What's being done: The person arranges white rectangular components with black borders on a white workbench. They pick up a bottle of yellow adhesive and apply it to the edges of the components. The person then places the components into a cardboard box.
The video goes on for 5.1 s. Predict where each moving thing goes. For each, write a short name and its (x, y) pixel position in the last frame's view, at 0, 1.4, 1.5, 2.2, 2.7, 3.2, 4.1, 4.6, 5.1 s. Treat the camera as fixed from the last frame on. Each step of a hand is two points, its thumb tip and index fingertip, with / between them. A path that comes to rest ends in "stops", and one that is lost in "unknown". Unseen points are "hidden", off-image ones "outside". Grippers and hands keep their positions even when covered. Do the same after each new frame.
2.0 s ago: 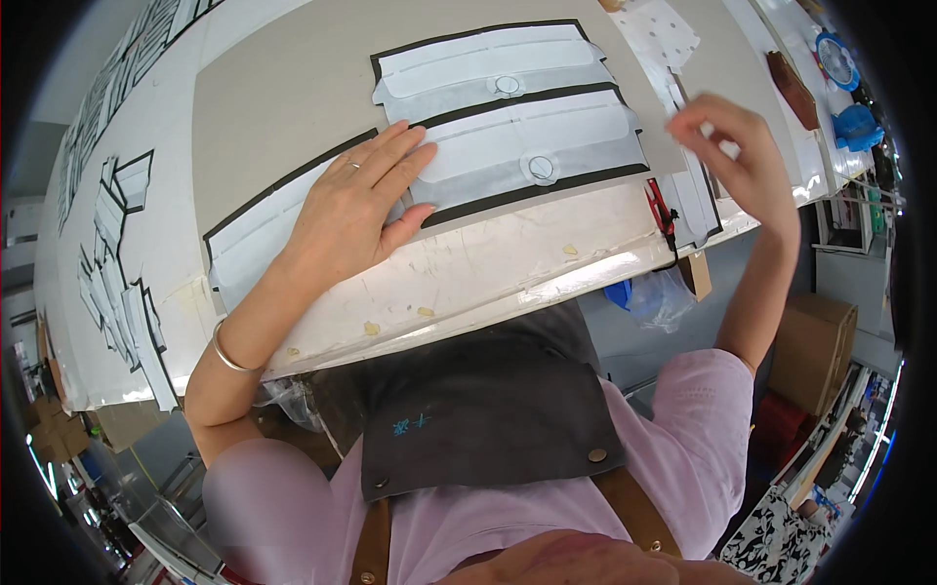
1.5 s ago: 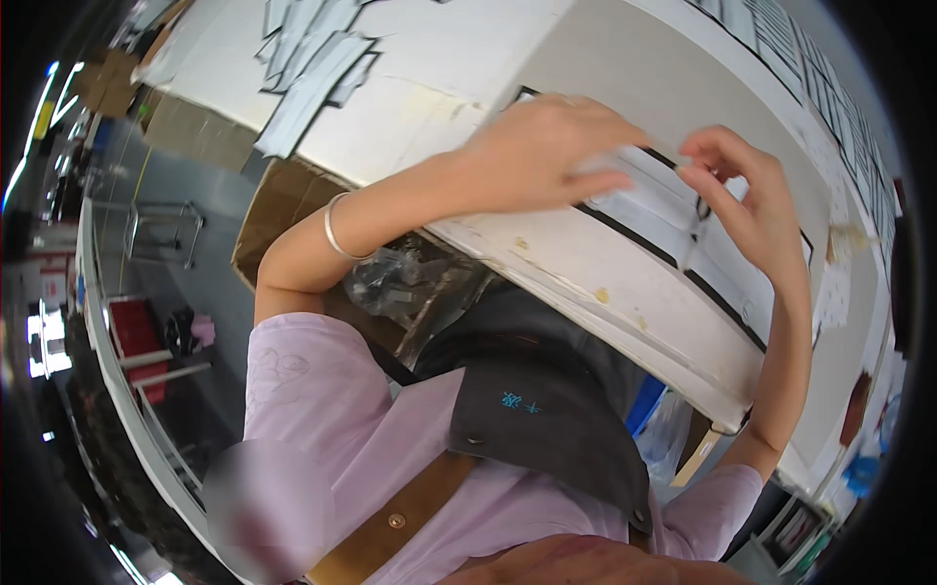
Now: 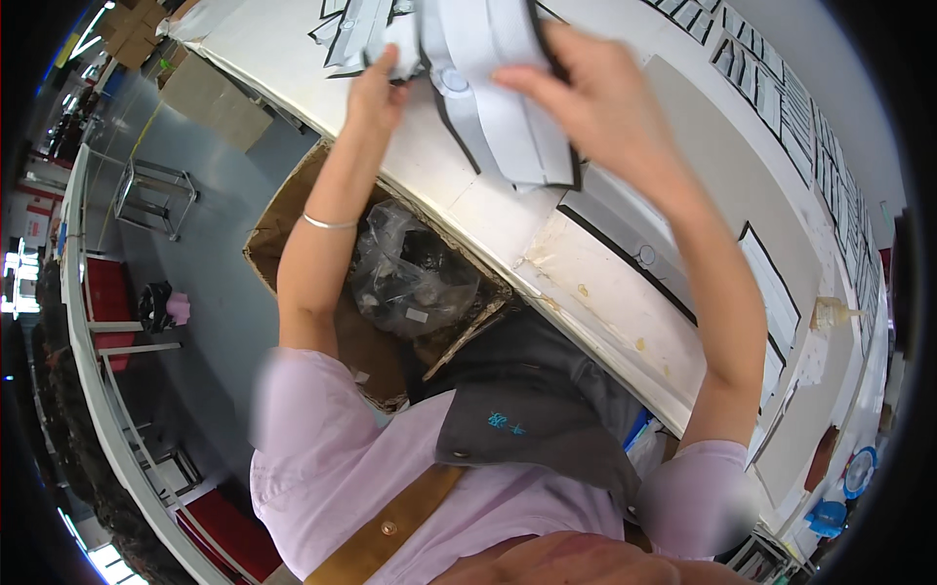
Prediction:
white panel with black border: (505, 80) (468, 22) (533, 39) (605, 39) (686, 123) (683, 144) stops
white panel with black border: (457, 110) (544, 76) (583, 106) (576, 116) (443, 62) (452, 64) (702, 111) (711, 124) (716, 128)
left hand: (400, 46)/(400, 48) (447, 20)/(448, 12) (514, 25)/(498, 8) outside (413, 39)/(407, 32) (411, 45)/(409, 40) (655, 75)/(650, 62) (686, 103)/(694, 67) (692, 203)/(709, 164)
right hand: (521, 77)/(535, 57) (661, 110)/(662, 93) (643, 69)/(640, 59) outside (725, 116)/(716, 107) (704, 142)/(701, 133) (747, 151)/(749, 151) (736, 164)/(739, 155) (745, 195)/(753, 177)

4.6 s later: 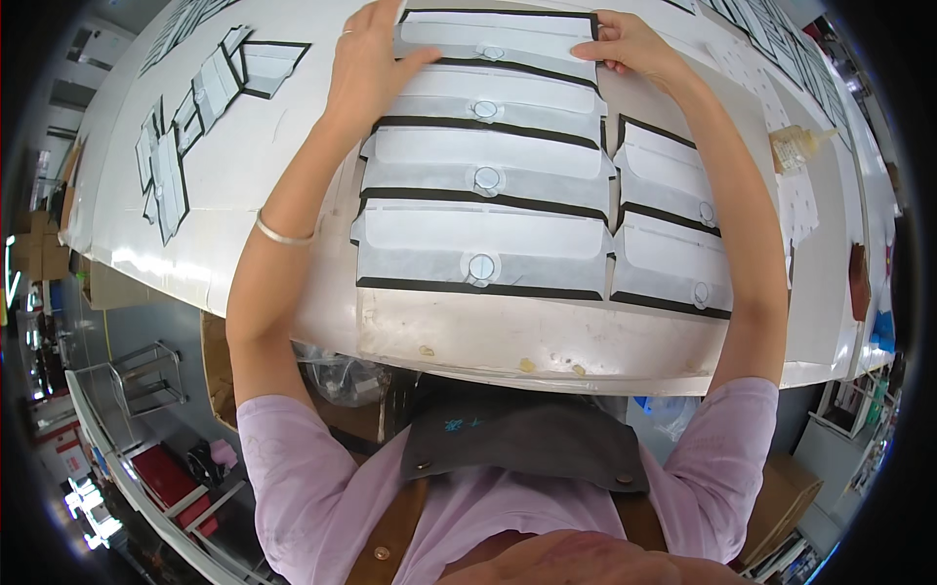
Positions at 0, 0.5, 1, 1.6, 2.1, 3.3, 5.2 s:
white panel with black border: (272, 66) (272, 66) (272, 66) (324, 51) (292, 36) (680, 120) (692, 129)
white panel with black border: (215, 85) (215, 85) (215, 85) (254, 85) (238, 102) (153, 95) (697, 73)
left hand: (441, 47)/outside (523, 167)/(524, 95) (405, 122)/(388, 54) (291, 124)/(264, 123) (258, 124)/(237, 105) (148, 110)/(159, 118) (699, 152)/(703, 107)
right hand: (575, 53)/(577, 36) (606, 91)/(605, 59) (535, 92)/(524, 71) (313, 72)/(343, 30) (300, 30)/outside (745, 149)/(738, 121) (742, 97)/(737, 83)

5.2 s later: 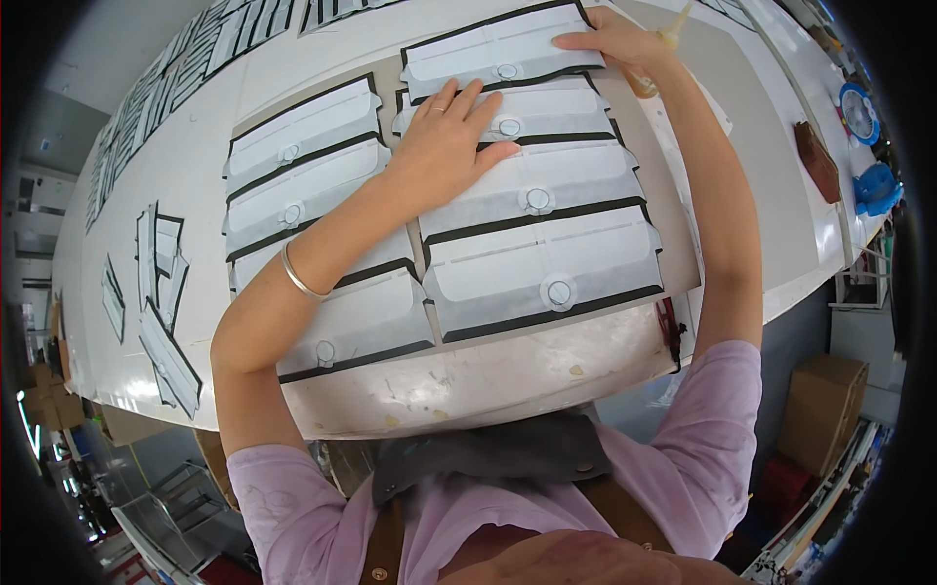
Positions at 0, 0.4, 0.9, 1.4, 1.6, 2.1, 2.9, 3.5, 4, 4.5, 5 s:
yellow glue bottle: (659, 47) (659, 47) (659, 47) (659, 47) (648, 89) (740, 31) outside outside outside (465, 23) (440, 40)
white panel with black border: (501, 51) (501, 52) (493, 54) (492, 59) (476, 65) stops
left hand: (512, 147)/(500, 92) (521, 149)/(515, 101) (519, 150)/(517, 105) (520, 151)/(516, 107) (514, 155)/(510, 109) (419, 189)/(405, 127) (475, 163)/(458, 112) (472, 159)/(452, 110) stops
right hand: (564, 45)/(561, 31) (556, 60)/(560, 45) (549, 58)/(556, 47) (558, 50)/(567, 25) (614, 53)/(596, 21) (714, 49)/(728, 27) outside outside outside outside (471, 4)/outside

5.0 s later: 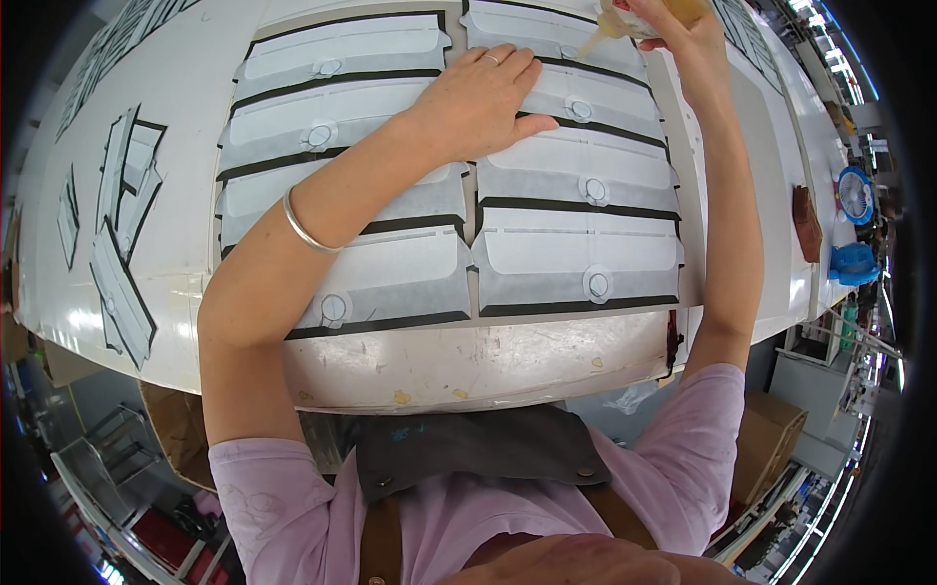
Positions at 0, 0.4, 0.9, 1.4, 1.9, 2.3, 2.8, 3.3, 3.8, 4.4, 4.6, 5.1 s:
yellow glue bottle: (649, 13) (638, 20) (769, 54) (681, 65) (666, 68) (676, 76) (724, 132) (714, 157) (701, 159) (777, 251) (732, 250) (724, 267)
left hand: (546, 121)/(532, 65) (547, 121)/(535, 64) (552, 125)/(542, 67) (556, 196)/(542, 126) (551, 199)/(542, 124) (545, 199)/(540, 125) (557, 265)/(564, 185) (553, 291)/(564, 209) (558, 293)/(566, 209) (555, 349)/(582, 275) (544, 385)/(567, 318) (546, 388)/(568, 318)
right hand: outside outside (767, 50)/(763, 23) (686, 40)/(673, 31) (660, 39)/(659, 23) (652, 62)/(660, 32) (743, 142)/(728, 109) (697, 171)/(701, 119) (680, 185)/(692, 139) (798, 286)/(793, 235) (733, 288)/(732, 227) (702, 319)/(714, 245)

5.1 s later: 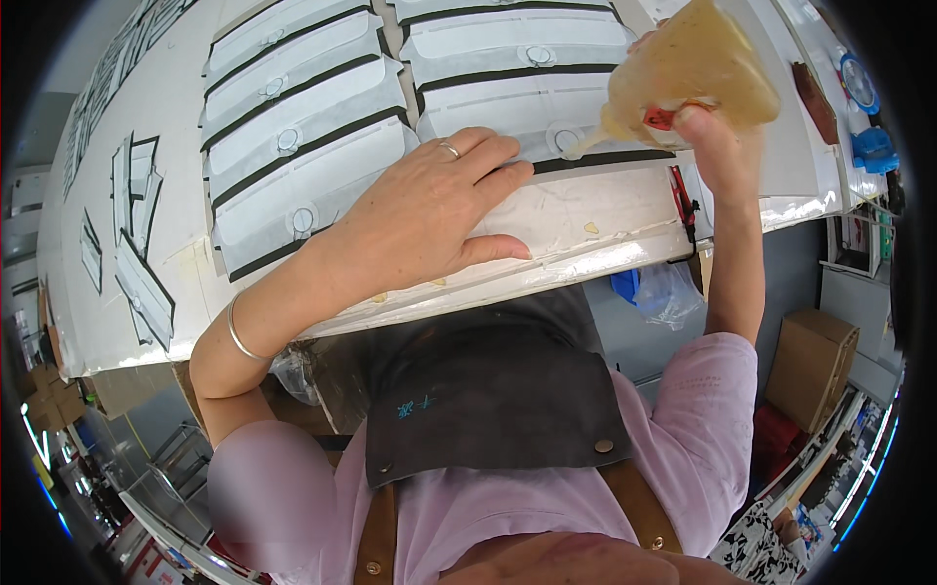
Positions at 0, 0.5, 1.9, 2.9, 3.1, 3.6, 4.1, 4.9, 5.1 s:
yellow glue bottle: (691, 80) (862, 116) (203, 195) (221, 59) (220, 66) (247, 34) outside (205, 37) outside
left hand: (518, 254)/(522, 170) (484, 292)/(500, 190) (285, 346)/(248, 297) (271, 267)/(242, 216) (272, 265)/(243, 214) (268, 262)/(239, 208) (241, 185)/(219, 149) (244, 177)/(224, 141) (238, 178)/(219, 139)

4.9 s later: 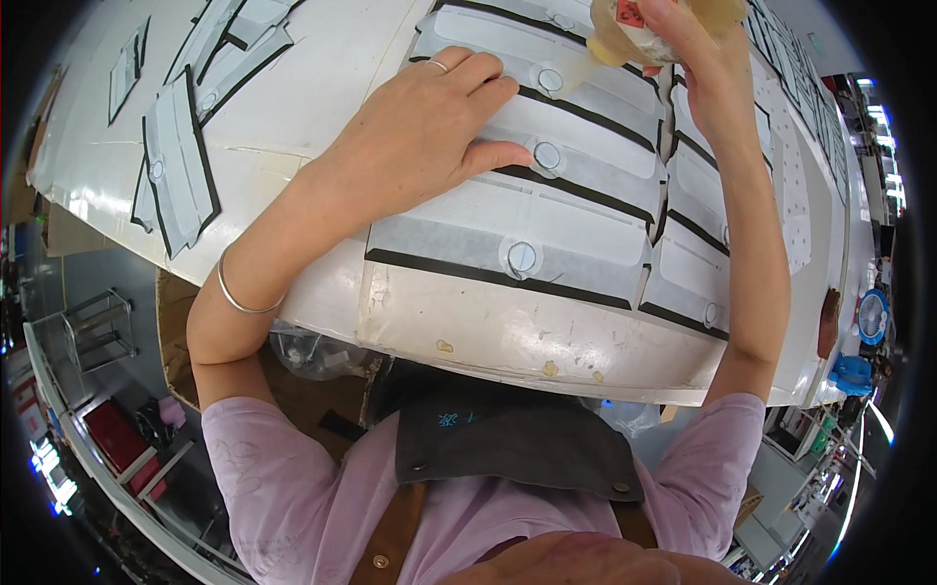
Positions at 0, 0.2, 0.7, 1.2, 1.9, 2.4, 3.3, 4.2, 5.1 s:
yellow glue bottle: (662, 25) (739, 38) outside outside (773, 41) (841, 232) (769, 283) (825, 238) (780, 210)
left hand: (513, 156)/(506, 90) (515, 154)/(509, 85) (550, 60)/(531, 16) unknown
right hand: outside (755, 31)/(734, 4) outside outside unknown

